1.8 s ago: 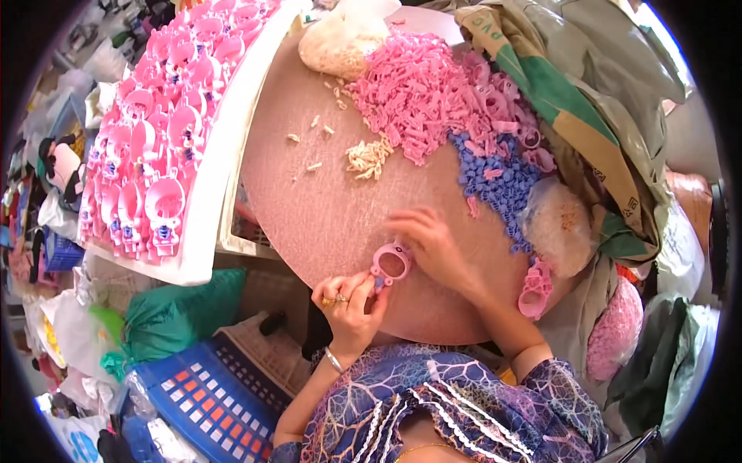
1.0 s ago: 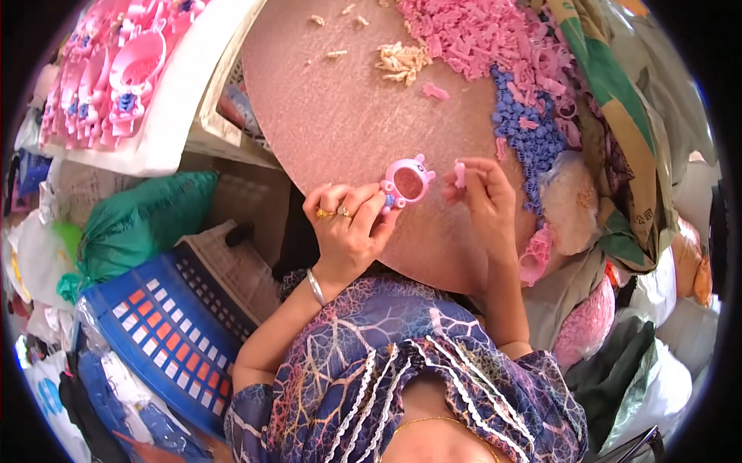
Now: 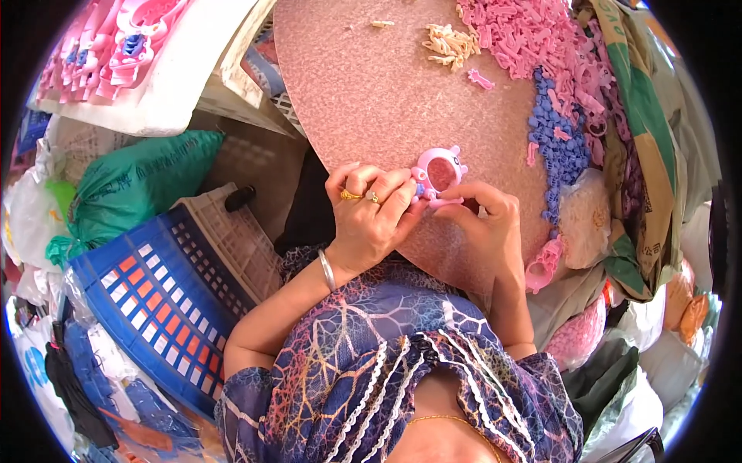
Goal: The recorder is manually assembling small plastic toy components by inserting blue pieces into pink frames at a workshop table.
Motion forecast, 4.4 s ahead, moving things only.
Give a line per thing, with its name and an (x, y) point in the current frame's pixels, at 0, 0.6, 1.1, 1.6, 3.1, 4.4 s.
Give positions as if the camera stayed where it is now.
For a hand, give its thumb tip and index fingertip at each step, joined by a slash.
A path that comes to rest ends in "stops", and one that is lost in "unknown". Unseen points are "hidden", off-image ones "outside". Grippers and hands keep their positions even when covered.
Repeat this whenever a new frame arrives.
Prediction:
small pink toy limb: (532, 154) (532, 154) (521, 150) (447, 169) hidden hidden
left hand: (419, 202)/(414, 185) (417, 198)/(416, 182) (403, 199)/(401, 187) (415, 198)/(414, 182) (413, 205)/(412, 177) unknown
right hand: (440, 208)/(446, 195) (439, 191)/(454, 181) (509, 152)/(523, 153) (442, 175)/(442, 169) (487, 143)/(484, 123) (477, 140)/(472, 128)

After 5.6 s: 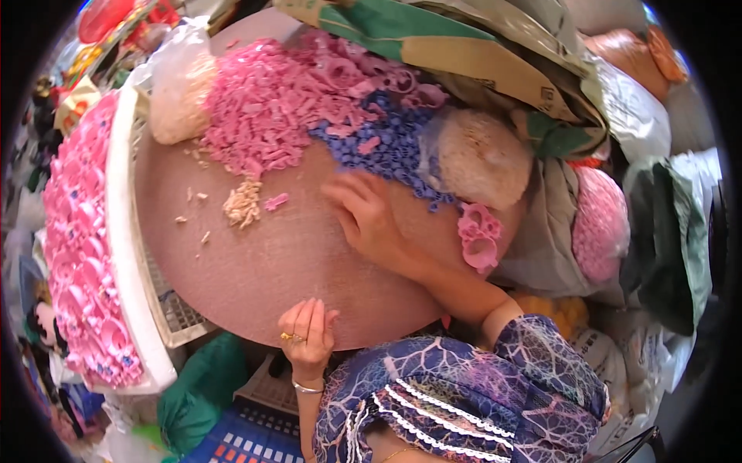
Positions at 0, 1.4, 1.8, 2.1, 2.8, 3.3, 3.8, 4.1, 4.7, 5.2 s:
pink ring-shaped toy frame: (480, 250) (484, 238) (390, 248) (390, 234) (298, 308) (300, 276) (294, 252) (273, 238) (293, 248) (301, 251)
pink ring-shaped toy frame: (478, 223) (480, 217) (405, 249) (433, 271) (389, 233) (418, 211) stops
small blue striped insert: hidden hidden hidden hidden hidden hidden (305, 216) (312, 222) (313, 258) (295, 271)
left hand: (331, 312)/(318, 305) (321, 304)/(305, 292) (323, 304)/(309, 292) (327, 304)/(308, 292) (330, 316)/(279, 297) (328, 293)/(257, 276) (321, 287)/(254, 276) (265, 262)/(227, 245) (297, 284)/(262, 269) (305, 285)/(268, 269)
right hand: (336, 212)/(332, 193) (420, 250)/(434, 207) (398, 274)/(408, 237) (402, 283)/(427, 251) (386, 249)/(379, 207) (317, 253)/(316, 235) (310, 230)/(303, 213) (320, 231)/(310, 220) (323, 261)/(307, 250) (308, 268)/(288, 267)

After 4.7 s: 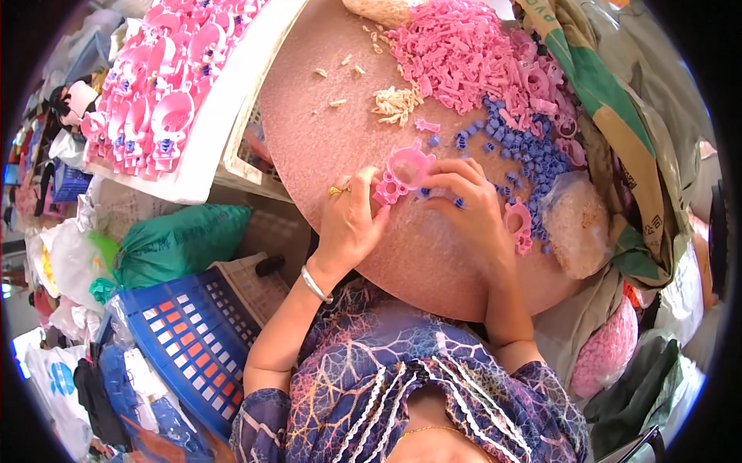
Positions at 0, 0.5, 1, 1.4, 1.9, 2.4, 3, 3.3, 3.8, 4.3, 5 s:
pink ring-shaped toy frame: (403, 172) (405, 181) (415, 177) (408, 171) (376, 180) (378, 178) (386, 175) (397, 180) (404, 182) (407, 185) (410, 188)
small blue striped insert: (424, 192) (398, 191) (396, 193) (389, 188) (370, 200) (371, 197) (376, 196) (382, 202) (382, 202) (385, 204) (386, 207)
left hand: (384, 204)/(373, 167) (395, 210)/(384, 170) (392, 206)/(376, 173) (389, 205)/(371, 173) (386, 220)/(357, 183) (377, 211)/(354, 180) (381, 212)/(359, 178) (389, 215)/(363, 182) (392, 215)/(364, 184) (392, 217)/(369, 192) (395, 222)/(370, 197)
right hand: (429, 202)/(427, 182) (409, 197)/(396, 184) (409, 191)/(404, 176) (410, 186)/(402, 176) (474, 146)/(472, 139) (432, 136)/(431, 130) (431, 130)/(426, 126) (420, 170)/(423, 156) (398, 192)/(398, 173) (395, 192)/(393, 168) (397, 199)/(383, 174)

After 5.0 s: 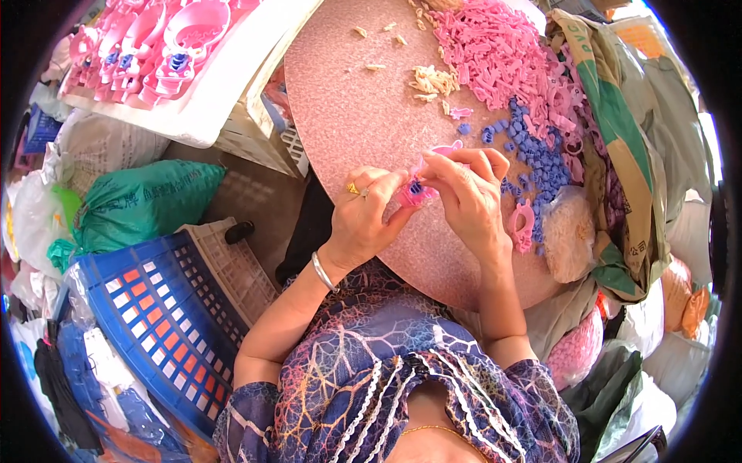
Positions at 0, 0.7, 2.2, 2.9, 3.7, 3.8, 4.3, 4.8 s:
pink ring-shaped toy frame: (429, 171) (428, 173) (417, 182) (419, 182) (416, 188) (416, 186) (427, 175) (421, 182)
left hand: (417, 204)/(404, 173) (416, 204)/(405, 173) (406, 207)/(391, 175) (402, 206)/(383, 169) (403, 208)/(391, 170) (404, 207)/(390, 169) (410, 208)/(390, 170) (408, 206)/(396, 174)
right hand: (426, 181)/(425, 153) (434, 182)/(425, 158) (423, 186)/(399, 157) (429, 182)/(419, 162) (429, 190)/(416, 173) (429, 190)/(419, 173) (433, 182)/(436, 175) (433, 194)/(424, 171)

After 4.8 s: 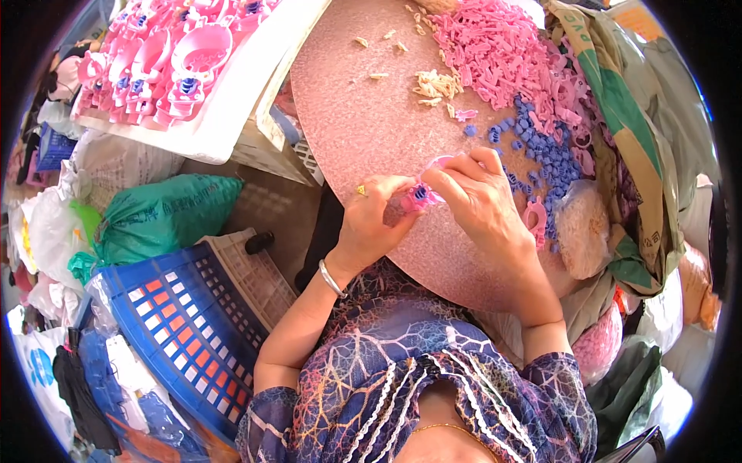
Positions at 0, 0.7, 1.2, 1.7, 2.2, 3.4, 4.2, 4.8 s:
pink ring-shaped toy frame: (429, 185) (422, 187) (416, 158) (407, 155) (401, 155) (419, 161) (433, 168) (429, 164)
small blue striped insert: (420, 192) (415, 191) (401, 179) (392, 175) (386, 176) (404, 178) (413, 187) (409, 185)
left hand: (419, 210)/(405, 179) (420, 209)/(403, 181) (405, 195)/(379, 171) (398, 191)/(370, 168) (387, 191)/(361, 167) (406, 194)/(384, 168) (414, 201)/(401, 181) (412, 201)/(394, 180)
right hand: (441, 197)/(430, 175) (420, 178)/(421, 162) (479, 125)/(480, 112) (474, 138)/(475, 114) (558, 238)/(558, 236) (463, 191)/(467, 178) (427, 197)/(444, 195) (423, 199)/(441, 187)

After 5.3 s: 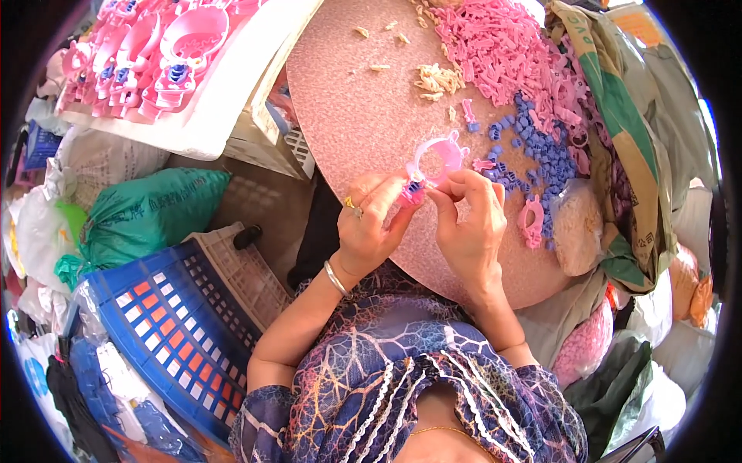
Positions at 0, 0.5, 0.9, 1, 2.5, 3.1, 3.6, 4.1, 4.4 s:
pink ring-shaped toy frame: (434, 163) (428, 164) (429, 165) (427, 166) (425, 188) (428, 211) (406, 258) (400, 258) (398, 250)
small blue striped insert: (414, 186) (413, 186) (416, 190) (414, 190) (406, 214) (401, 246) (397, 271) (393, 269) (391, 262)
left hand: (416, 201)/(401, 181) (416, 200)/(406, 179) (416, 201)/(408, 188) (416, 200)/(408, 188) (409, 232)/(424, 210) (407, 251)/(416, 230) (384, 272)/(395, 253) (377, 269)/(386, 254) (374, 261)/(378, 254)
right hand: (432, 189)/(447, 175) (435, 186)/(449, 164) (431, 190)/(448, 169) (431, 188)/(447, 167) (438, 197)/(452, 185) (427, 251)/(451, 199) (408, 254)/(408, 232) (408, 247)/(406, 230) (405, 241)/(406, 224)

